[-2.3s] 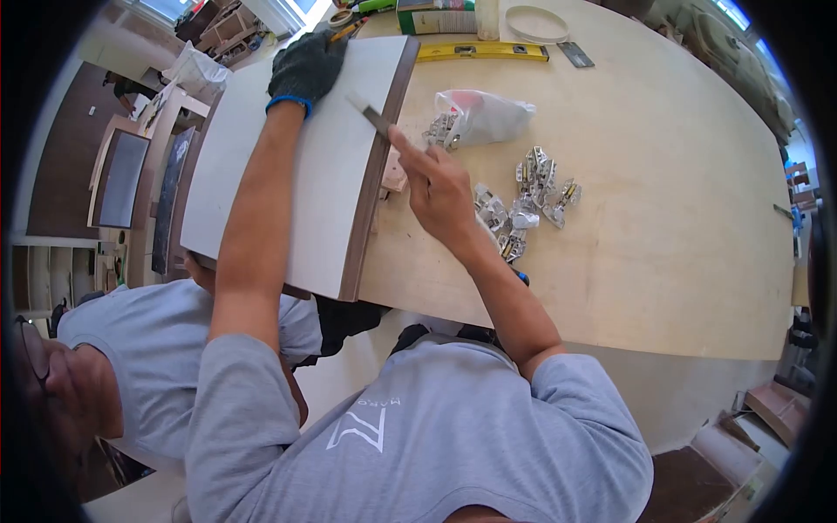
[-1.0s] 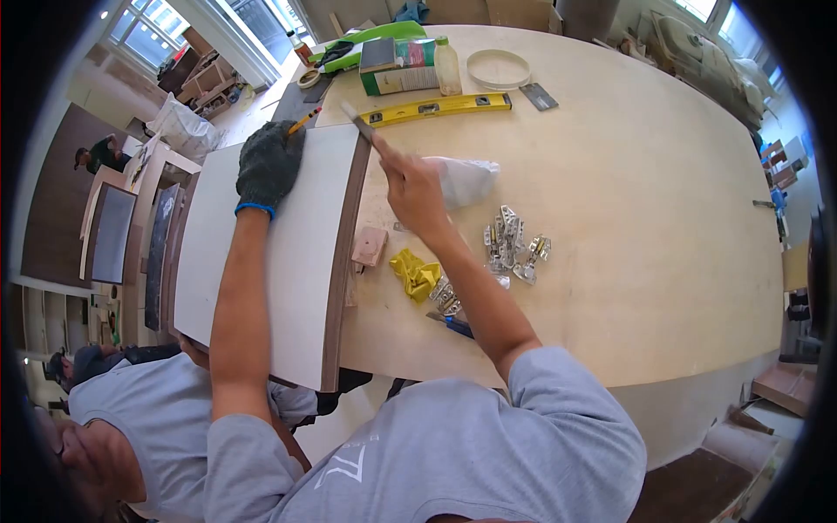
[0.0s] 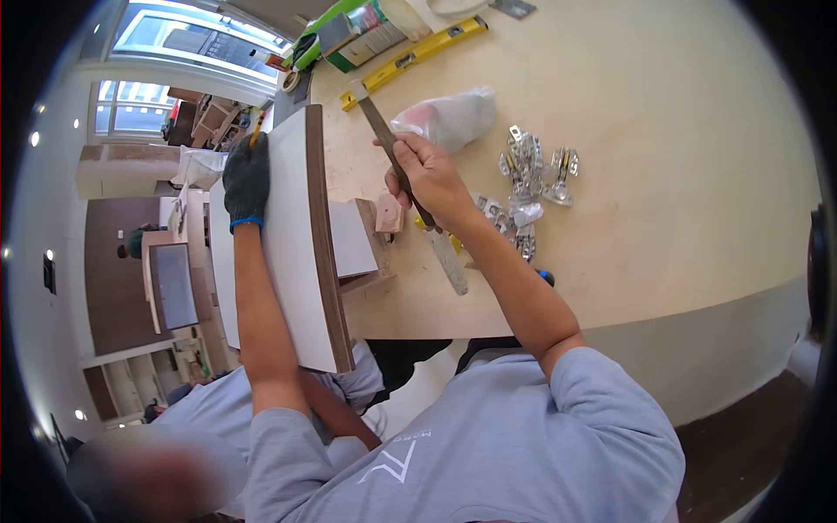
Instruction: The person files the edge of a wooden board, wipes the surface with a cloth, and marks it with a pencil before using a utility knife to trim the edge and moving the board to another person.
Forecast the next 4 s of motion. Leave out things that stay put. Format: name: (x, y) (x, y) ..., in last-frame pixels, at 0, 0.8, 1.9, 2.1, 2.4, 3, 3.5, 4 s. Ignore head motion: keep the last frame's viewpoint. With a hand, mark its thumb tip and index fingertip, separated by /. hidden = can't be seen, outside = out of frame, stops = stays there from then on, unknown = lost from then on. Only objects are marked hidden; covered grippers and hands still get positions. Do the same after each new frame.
white board with brown edging: (277, 242) (279, 247) hidden hidden (296, 252) stops
flat metal file with white handle: (409, 187) (389, 152) hidden hidden (380, 354) (380, 355) (351, 316) (390, 366)
right hand: (393, 144)/(376, 141) (351, 140)/(333, 117) unknown

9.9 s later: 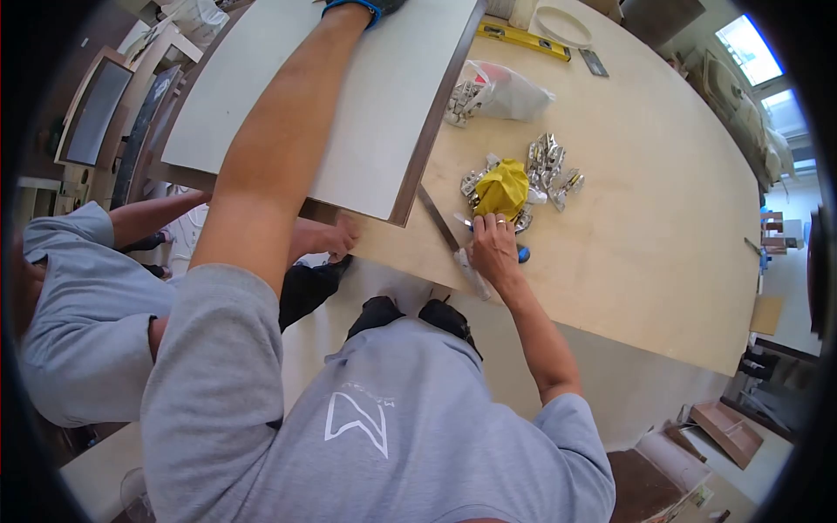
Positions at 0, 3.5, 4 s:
white board with brown edging: (327, 92) (350, 90) (324, 83)
blue and black utility knife: (497, 239) (441, 235) (449, 212)
right hand: (479, 237)/(479, 229) (423, 238)/(421, 210) (432, 205)/(431, 177)

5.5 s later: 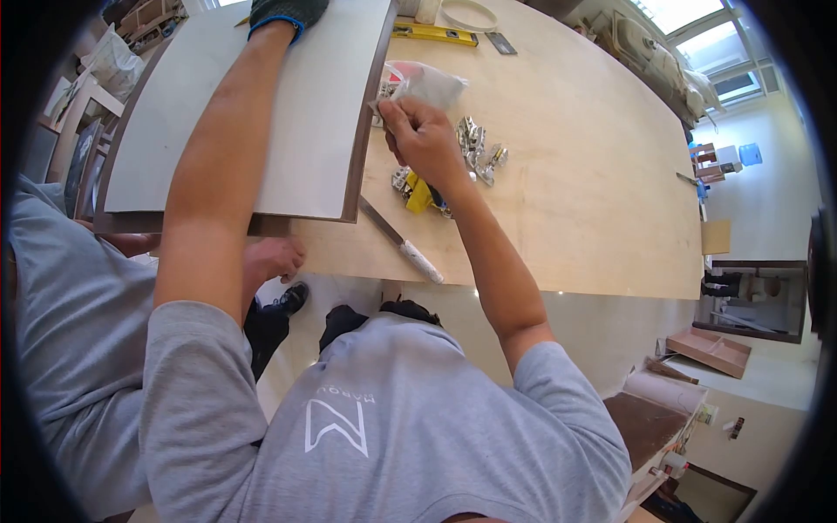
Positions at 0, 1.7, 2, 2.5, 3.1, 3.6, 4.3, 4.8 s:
blue and black utility knife: (412, 163) (394, 220) (402, 251) (389, 246) (397, 240) (397, 233) (399, 192) (413, 98)
yellow pencil: (245, 21) hidden hidden (244, 21) (244, 22) (244, 22) outside outside
right hand: (381, 107)/(390, 135) (356, 227)/(372, 238) (394, 224)/(387, 198) (365, 261)/(350, 224) (376, 240)/(363, 211) (377, 214)/(367, 186) (376, 182)/(372, 153) (399, 84)/(397, 62)

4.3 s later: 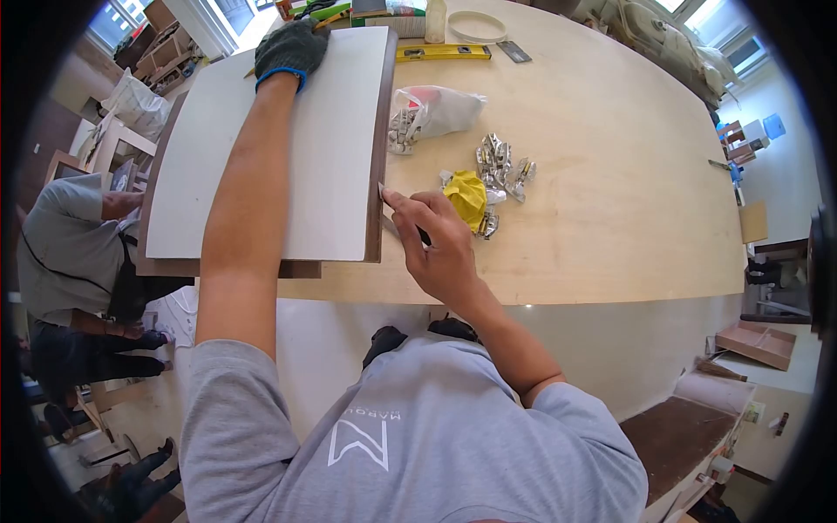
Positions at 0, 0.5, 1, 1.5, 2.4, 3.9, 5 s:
white board with brown edging: (277, 144) (274, 144) (280, 136) (296, 124) (253, 123) (83, 128) (79, 151)
blue and black utility knife: (418, 230) (424, 132) (437, 71) (433, 161) (425, 13) outside outside
yellow pencil: (294, 43) (320, 25) (320, 25) (323, 22) (307, 293) (106, 432) (109, 437)
left hand: (328, 27)/(313, 23) (324, 26)/(309, 30) (323, 27)/(308, 31) (328, 23)/(320, 20) (301, 280)/(260, 243) (82, 410)/(53, 413) unknown
right hand: (396, 221)/(387, 195) (408, 119)/(401, 97) (412, 52)/(405, 38) (415, 143)/(401, 116) outside unknown

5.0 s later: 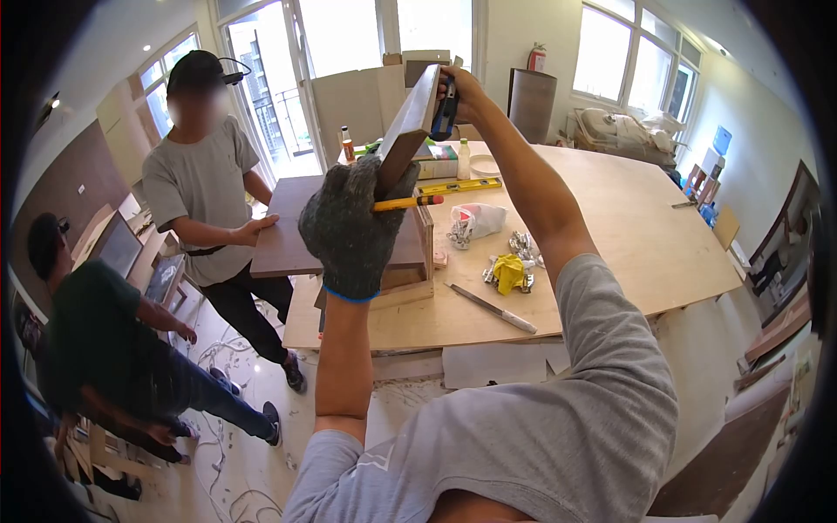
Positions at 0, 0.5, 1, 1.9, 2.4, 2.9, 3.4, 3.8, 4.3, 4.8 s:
white board with brown edging: (411, 124) (403, 137) (416, 139) (374, 197) (372, 213) (394, 200) (371, 212) (385, 230) (400, 203) (402, 199)
blue and black utility knife: (445, 111) (458, 93) (463, 90) (428, 177) (437, 185) (449, 206) (462, 238) (486, 227) (500, 185) (486, 198)
yellow pencil: (399, 203) (415, 197) (432, 211) (398, 248) (415, 256) (424, 257) (408, 250) (291, 304) (292, 267) (343, 286)
left hand: (408, 182)/(379, 160) (407, 192)/(377, 163) (429, 197)/(413, 169) (389, 246)/(399, 213) (417, 250)/(426, 228) (434, 260)/(435, 229) (400, 242)/(392, 228) (295, 288)/(308, 290) (322, 260)/(318, 257) (346, 269)/(354, 284)
right hand: (439, 67)/(437, 73) (443, 71)/(444, 74) (446, 65)/(451, 82) (405, 154)/(409, 158) (412, 169)/(415, 169) (430, 177)/(430, 185) (437, 216)/(433, 220) (470, 221)/(459, 218) (488, 182)/(473, 187) (469, 183)/(458, 192)

